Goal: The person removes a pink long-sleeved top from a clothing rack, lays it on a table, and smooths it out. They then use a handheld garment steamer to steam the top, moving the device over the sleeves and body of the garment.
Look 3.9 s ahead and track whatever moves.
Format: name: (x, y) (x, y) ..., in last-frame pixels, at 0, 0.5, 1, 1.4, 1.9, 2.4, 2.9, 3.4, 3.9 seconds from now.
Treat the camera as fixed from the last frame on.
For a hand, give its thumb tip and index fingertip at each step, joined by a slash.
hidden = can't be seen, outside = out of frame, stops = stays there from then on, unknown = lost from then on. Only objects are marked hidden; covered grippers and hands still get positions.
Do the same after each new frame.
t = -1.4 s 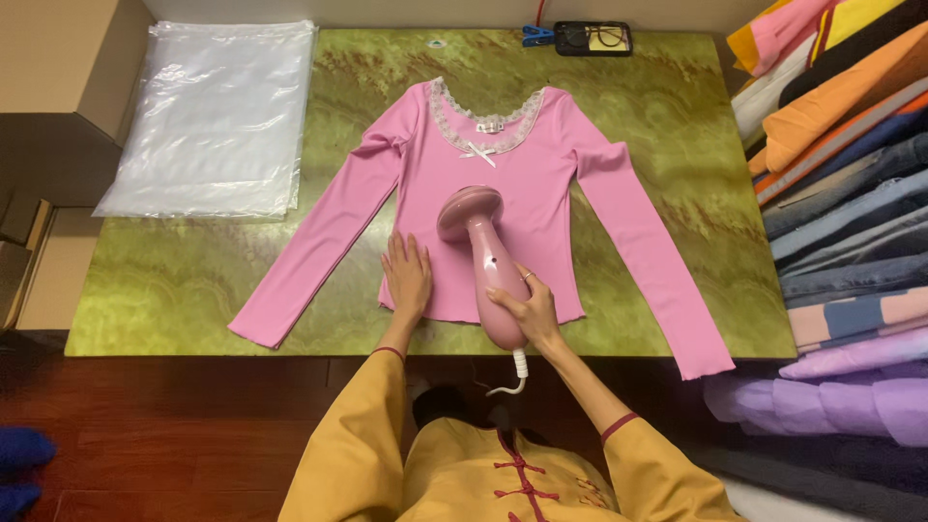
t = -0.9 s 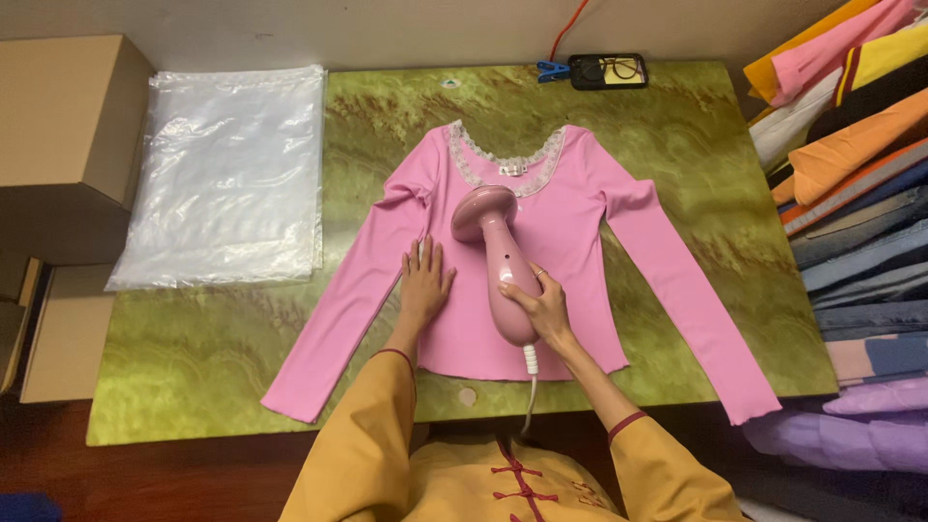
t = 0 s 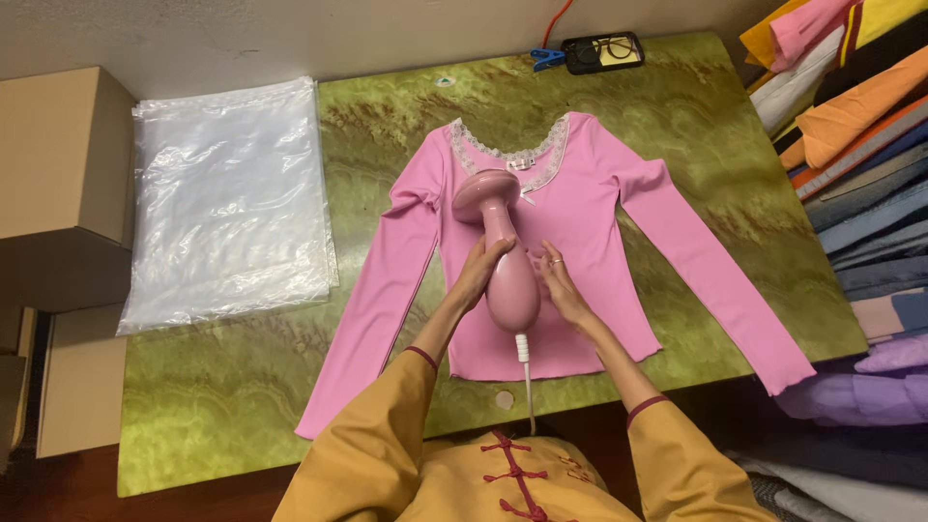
pink handheld garment steamer: (503, 248) (502, 328) (542, 325) (538, 425) (553, 379) (555, 490) (540, 448) outside (671, 489)
left hand: (516, 242)/(511, 232) (525, 338)/(516, 314) (565, 321)/(554, 305) (561, 426)/(550, 399) (576, 375)/(562, 356) (588, 494)/(572, 460) (560, 449)/(548, 424) outside (692, 502)/(652, 505)
right hand: (541, 261)/(542, 244) (545, 292)/(552, 267) (619, 353)/(625, 325) (626, 368)/(632, 338) (628, 392)/(635, 360) (629, 403)/(640, 370) (631, 412)/(640, 377) (602, 464)/(610, 436) (662, 422)/(645, 414)

